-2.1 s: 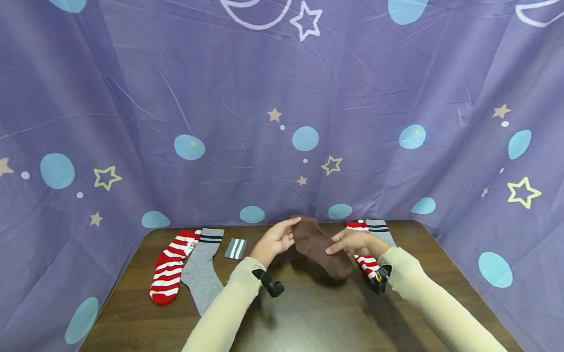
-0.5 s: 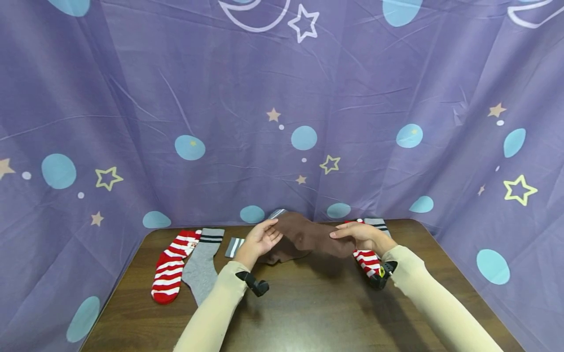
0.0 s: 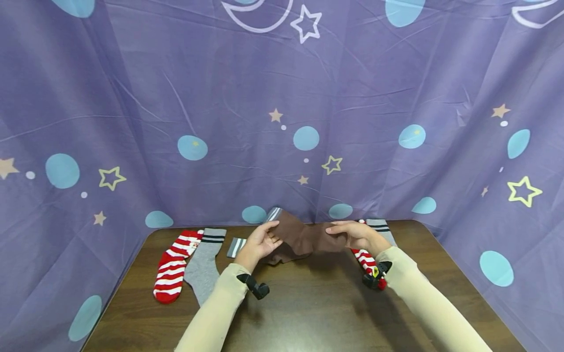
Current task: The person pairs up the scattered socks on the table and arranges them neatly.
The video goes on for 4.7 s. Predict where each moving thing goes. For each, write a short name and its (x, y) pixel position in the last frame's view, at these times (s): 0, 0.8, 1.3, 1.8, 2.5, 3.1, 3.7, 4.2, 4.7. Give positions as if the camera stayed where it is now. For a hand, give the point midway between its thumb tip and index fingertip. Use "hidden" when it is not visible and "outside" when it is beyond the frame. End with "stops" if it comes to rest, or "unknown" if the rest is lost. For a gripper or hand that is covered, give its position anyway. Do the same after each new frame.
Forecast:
brown sock with striped cuff: (304, 236) (299, 232) (298, 232) (296, 231) (297, 234) (296, 236) (295, 237) (289, 237) (284, 236)
left hand: (273, 223) (265, 220) (260, 217) (252, 219) (251, 222) (251, 227) (247, 227) (240, 226) (234, 223)
right hand: (319, 230) (317, 227) (322, 226) (324, 224) (327, 222) (329, 222) (327, 223) (325, 222) (320, 221)

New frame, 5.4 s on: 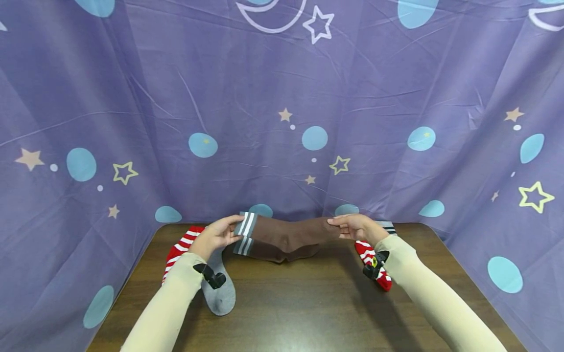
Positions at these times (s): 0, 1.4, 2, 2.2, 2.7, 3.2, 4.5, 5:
brown sock with striped cuff: (287, 234) (283, 237) (282, 241) (282, 243) (281, 245) stops
left hand: (237, 219) (232, 224) (233, 228) (232, 229) (231, 233) (231, 233) (234, 236) (233, 238)
right hand: (323, 222) (320, 226) (319, 229) (318, 230) (317, 233) stops

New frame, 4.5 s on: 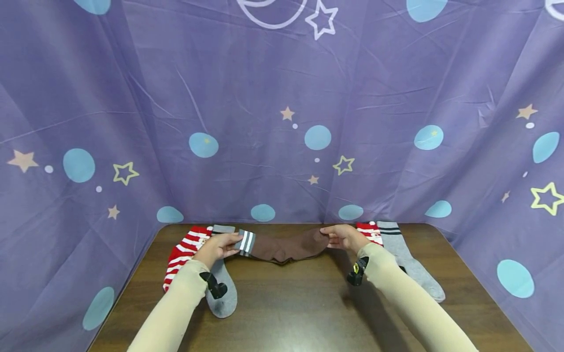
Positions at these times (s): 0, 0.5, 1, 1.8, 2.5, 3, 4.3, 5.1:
left hand: (236, 236) (235, 238) (234, 238) (233, 241) (228, 243) (230, 245) stops

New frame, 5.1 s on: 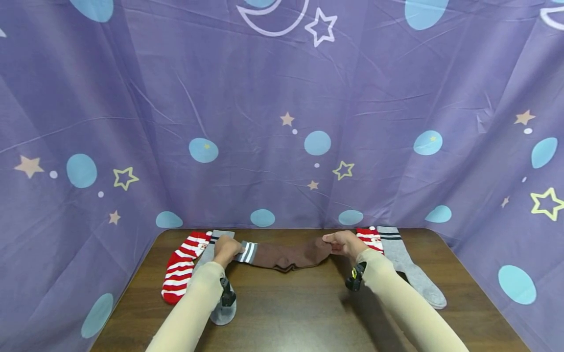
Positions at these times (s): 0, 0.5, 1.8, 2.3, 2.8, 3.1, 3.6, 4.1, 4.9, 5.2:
left hand: (233, 251) (233, 249) (233, 245) (232, 245) (233, 244) (233, 243) (234, 244) (234, 244) (237, 242) (240, 241)
right hand: (316, 240) (315, 236) (317, 242) (318, 242) (318, 242) (317, 242) (319, 241) (320, 241) (323, 237) (327, 235)

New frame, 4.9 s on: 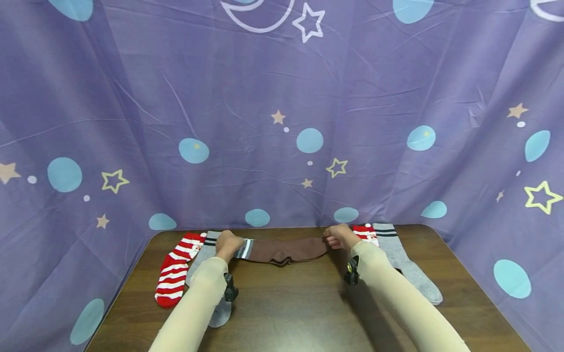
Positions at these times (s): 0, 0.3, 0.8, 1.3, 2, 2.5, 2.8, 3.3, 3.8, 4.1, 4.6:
red and white striped Santa sock: (369, 238) (369, 238) (369, 238) (369, 238) (369, 238) (369, 238) (369, 238) (377, 267) (373, 268) (371, 271) (369, 272)
left hand: (231, 243) (234, 242) (255, 234) (289, 227) (324, 242) (337, 252) (346, 257) stops
right hand: (318, 236) (322, 234) (335, 227) (352, 227) (369, 230) (373, 238) (373, 242) (370, 242) (368, 248) (366, 253) (362, 259)

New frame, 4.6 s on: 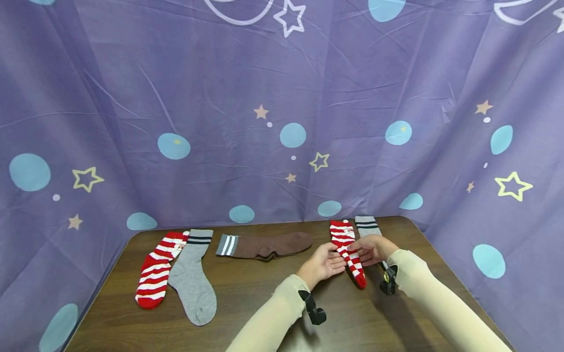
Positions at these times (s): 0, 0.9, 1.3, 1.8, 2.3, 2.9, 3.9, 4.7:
red and white striped Santa sock: (348, 252) (345, 251) (343, 253) (341, 253) (336, 255) (326, 245) (316, 233) (300, 227)
left hand: (333, 253) (333, 251) (334, 254) (330, 244) (324, 239) (311, 226) (288, 222) (267, 226)
right hand: (345, 252) (338, 253) (336, 250) (332, 248) (329, 253) (325, 255) (323, 242) (317, 224)

